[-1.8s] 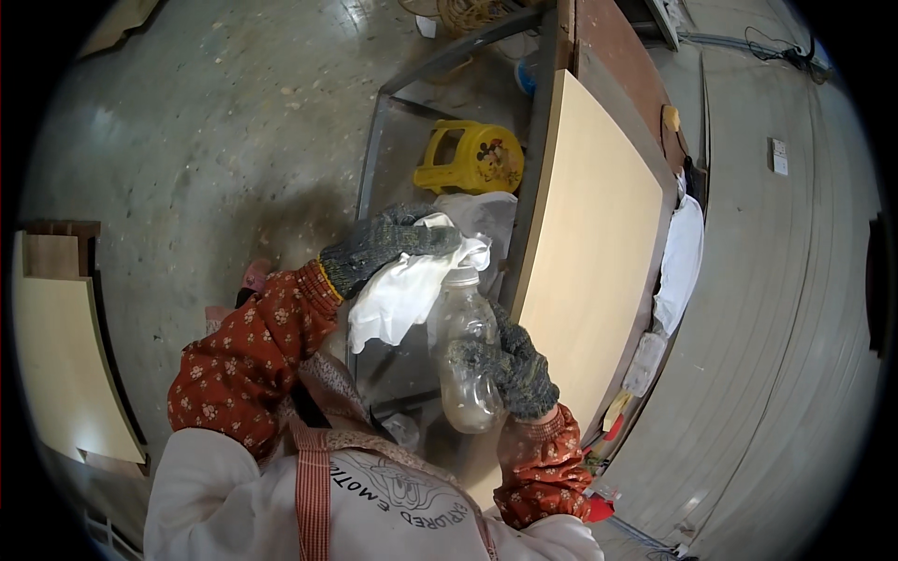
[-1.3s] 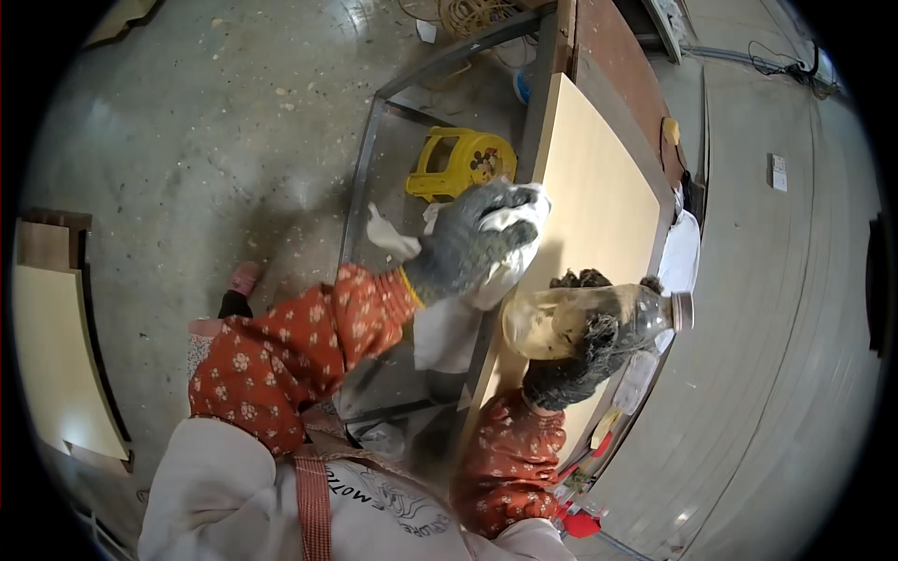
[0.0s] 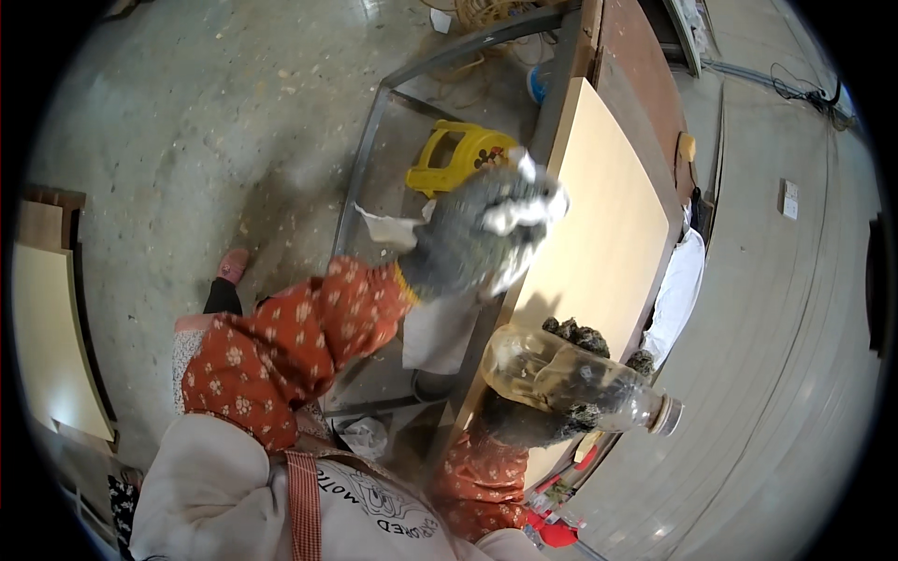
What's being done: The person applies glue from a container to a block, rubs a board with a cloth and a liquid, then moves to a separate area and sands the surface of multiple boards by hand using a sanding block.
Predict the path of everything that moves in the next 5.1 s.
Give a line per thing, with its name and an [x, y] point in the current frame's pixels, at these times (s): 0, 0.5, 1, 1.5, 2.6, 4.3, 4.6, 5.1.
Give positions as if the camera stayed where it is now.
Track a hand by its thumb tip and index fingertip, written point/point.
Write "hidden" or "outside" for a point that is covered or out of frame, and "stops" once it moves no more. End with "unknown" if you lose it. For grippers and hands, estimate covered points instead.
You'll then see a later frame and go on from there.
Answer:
white cloth rag: [522, 222] [517, 228] [503, 65] [403, 206] [429, 506] [468, 417] [430, 460] [295, 326]
clear bottle of yellowish liquid: [575, 381] [565, 383] [543, 369] [520, 433] [485, 551] stops
light wooden board with rounded corners: [596, 252] [596, 252] [596, 252] [596, 252] [596, 252] [488, 292] [468, 358] [483, 300]
left hand: [506, 175]/[548, 192] [498, 184]/[564, 191] [561, 30]/[569, 31] [458, 266]/[469, 248] [475, 559]/[485, 544] [199, 241]/[228, 209] [245, 245]/[295, 235] [275, 226]/[292, 202]
right hand: [575, 390]/[582, 353] [568, 392]/[565, 354] [570, 376]/[558, 344] [499, 431]/[543, 406] [466, 541]/[474, 544] [501, 458]/[521, 448] [460, 486]/[480, 481] [308, 433]/[330, 443]

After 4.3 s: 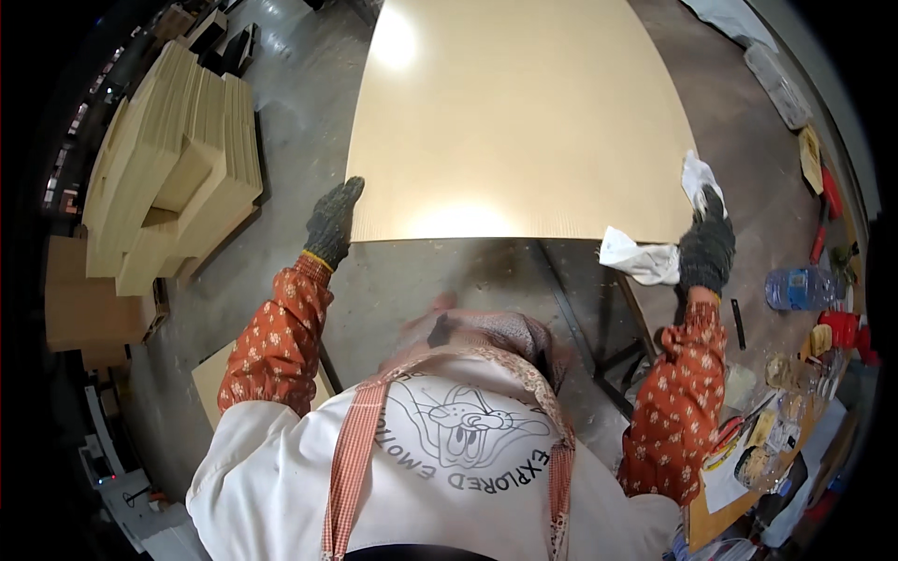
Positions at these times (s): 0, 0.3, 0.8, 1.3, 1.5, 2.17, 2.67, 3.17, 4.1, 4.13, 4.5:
white cloth rag: [671, 231] [671, 300] [426, 207] [628, 298] [738, 348] [629, 285] [733, 256] [745, 243] stops
light wooden board with rounded corners: [512, 105] [556, 146] [582, 139] [566, 139] [560, 141] [576, 144] [585, 148] [596, 128] [559, 132] [563, 133] [543, 126]
grey-green sanding block: [741, 384] [741, 384] [741, 384] [741, 384] [741, 384] [741, 384] [741, 384] [739, 402] [373, 183] [367, 180] [515, 256]
left hand: [352, 203]/[357, 183] [373, 188]/[389, 164] [379, 170]/[385, 163] [351, 187]/[352, 180] [367, 186]/[339, 188] [484, 231]/[479, 228] [502, 229]/[495, 224] [562, 253]/[546, 251] [371, 183]/[382, 154] [375, 180]/[387, 153] [383, 171]/[400, 155]
right hand: [702, 217]/[707, 191] [696, 284]/[707, 259] [454, 248]/[447, 220] [638, 330]/[652, 307] [740, 373]/[764, 363] [666, 314]/[674, 291] [761, 310]/[788, 287] [733, 388]/[748, 374] [383, 210]/[375, 179] [360, 203]/[347, 173] [486, 255]/[498, 218]

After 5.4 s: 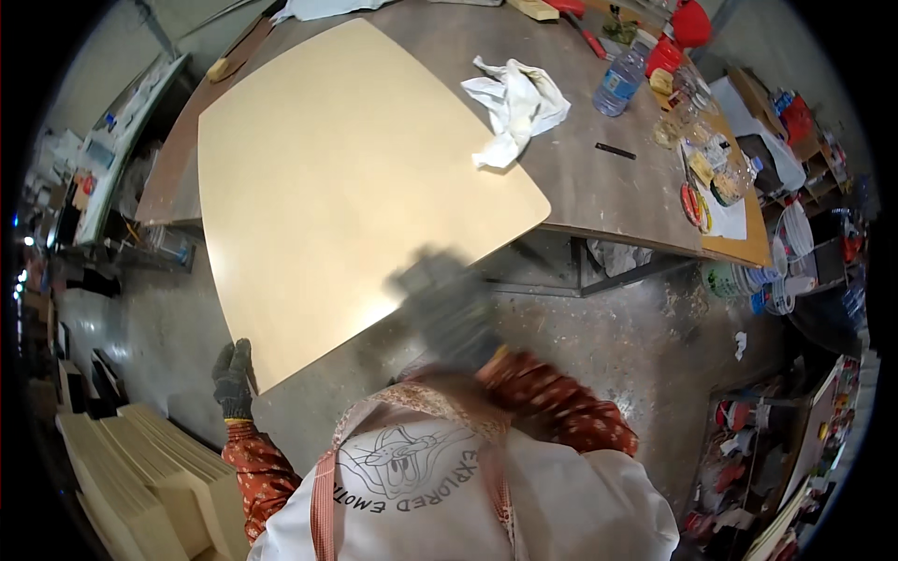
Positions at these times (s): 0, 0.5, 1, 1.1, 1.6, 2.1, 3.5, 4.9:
white cloth rag: [516, 107] [516, 107] [516, 107] [516, 107] [516, 107] [516, 107] [516, 107] [498, 224]
light wooden board with rounded corners: [344, 189] [359, 174] [359, 173] [359, 173] [359, 173] [334, 212] [358, 193] [348, 196]
grey-green sanding block: [550, 207] [616, 170] [651, 180] stops
yellow sanding sponge: [700, 167] [700, 167] [705, 170] [700, 170] [701, 163] [537, 219] [595, 200] [701, 179]
left hand: [247, 349]/[240, 340] [402, 303]/[389, 259] [389, 301]/[406, 253] [383, 306]/[397, 257] [324, 334]/[318, 295] [281, 368]/[256, 344] [286, 330]/[272, 310] [254, 339]/[261, 327]
right hand: [442, 280]/[428, 252] [586, 186]/[595, 159] [703, 179]/[705, 162] [701, 180]/[700, 162] [700, 172]/[713, 157] [532, 234]/[550, 206] [597, 206]/[604, 183] [524, 213]/[534, 183]

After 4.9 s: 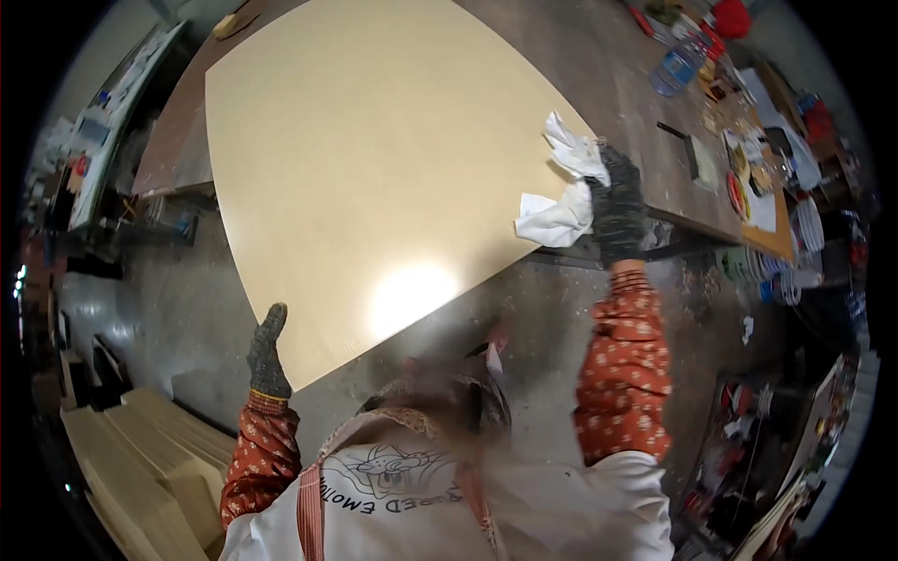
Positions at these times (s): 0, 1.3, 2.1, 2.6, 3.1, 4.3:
white cloth rag: [565, 189] [391, 300] [301, 361] [642, 181] [557, 170] [388, 100]
light wooden board with rounded corners: [386, 154] [372, 164] [377, 162] [376, 139] [371, 139] [300, 179]
left hand: [278, 317]/[285, 304] [286, 323]/[279, 292] [270, 301]/[294, 294] [294, 342]/[307, 333] [401, 283]/[412, 269] [238, 380]/[250, 361]
right hand: [590, 180]/[601, 150] [411, 289]/[415, 251] [332, 361]/[305, 350] [659, 187]/[667, 165] [581, 190]/[586, 159] [398, 95]/[394, 67]

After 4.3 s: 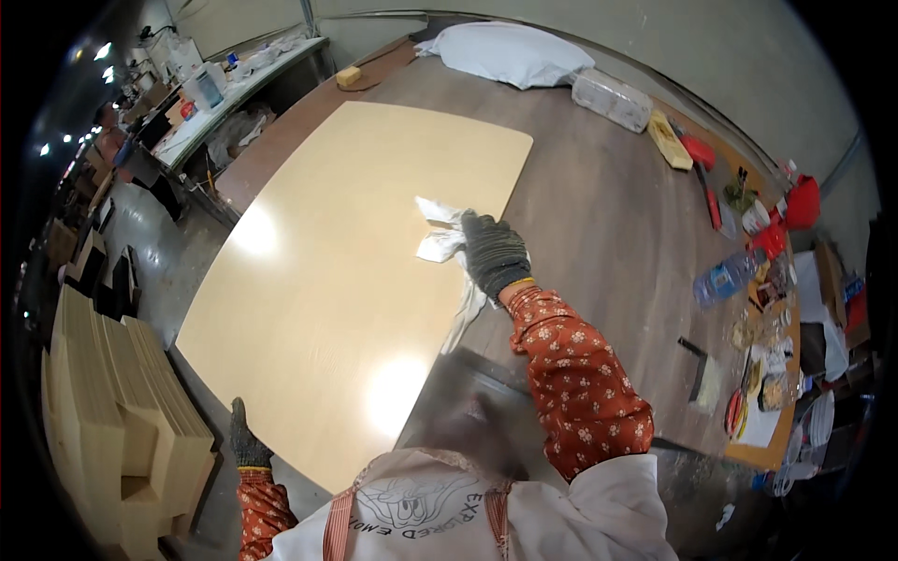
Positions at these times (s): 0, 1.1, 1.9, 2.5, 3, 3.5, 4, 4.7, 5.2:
light wooden board with rounded corners: [358, 273] [324, 288] [326, 295] [299, 315] [182, 236] [124, 196] [125, 211] [214, 470] [318, 546]
left hand: [237, 401]/[253, 391] [291, 450]/[300, 452] [310, 433]/[314, 425] [305, 395]/[315, 387] [161, 345]/[143, 344] [95, 309]/[71, 328] [82, 323]/[62, 346] outside outside
right hand: [464, 245]/[470, 217] [478, 129]/[482, 124] [462, 219]/[440, 207] [434, 234]/[393, 239] [333, 104]/[253, 112] [238, 141]/[212, 137] [200, 182]/[193, 176] [166, 310]/[176, 294] [186, 415]/[203, 399]

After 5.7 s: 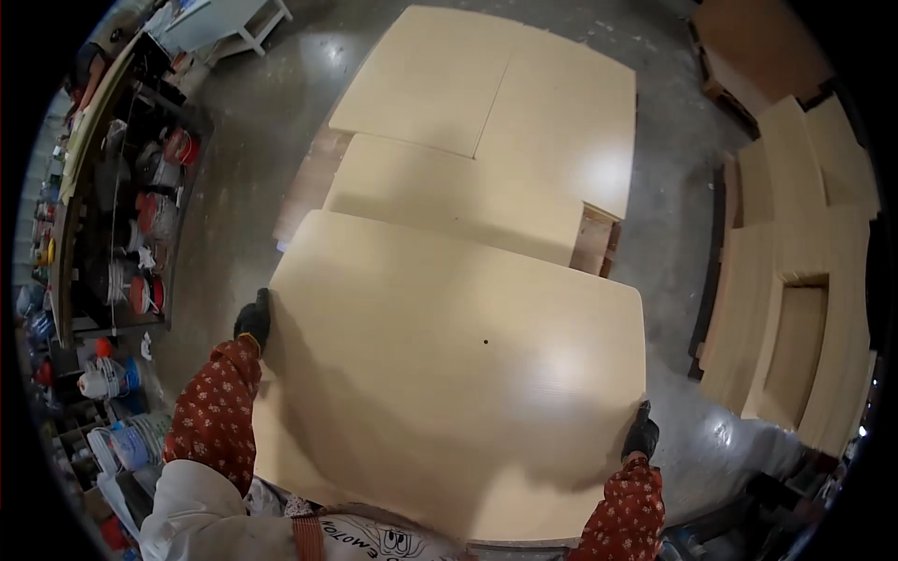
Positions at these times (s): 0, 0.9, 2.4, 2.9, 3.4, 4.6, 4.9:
light wooden board with rounded corners: [456, 372] [506, 343] [519, 338] [519, 334] [522, 337] [556, 338] [538, 339]
left hand: [263, 286]/[266, 309] [334, 232]/[332, 244] [302, 317]/[306, 333] [296, 320]/[305, 334] [321, 317]/[296, 323] [571, 347]/[577, 314] [575, 343]/[584, 313]
right hand: [649, 402]/[633, 424] [665, 415]/[652, 423] [636, 450]/[625, 453] [627, 466]/[612, 473] [625, 466]/[607, 472] [614, 458]/[600, 456] [617, 460]/[606, 459]

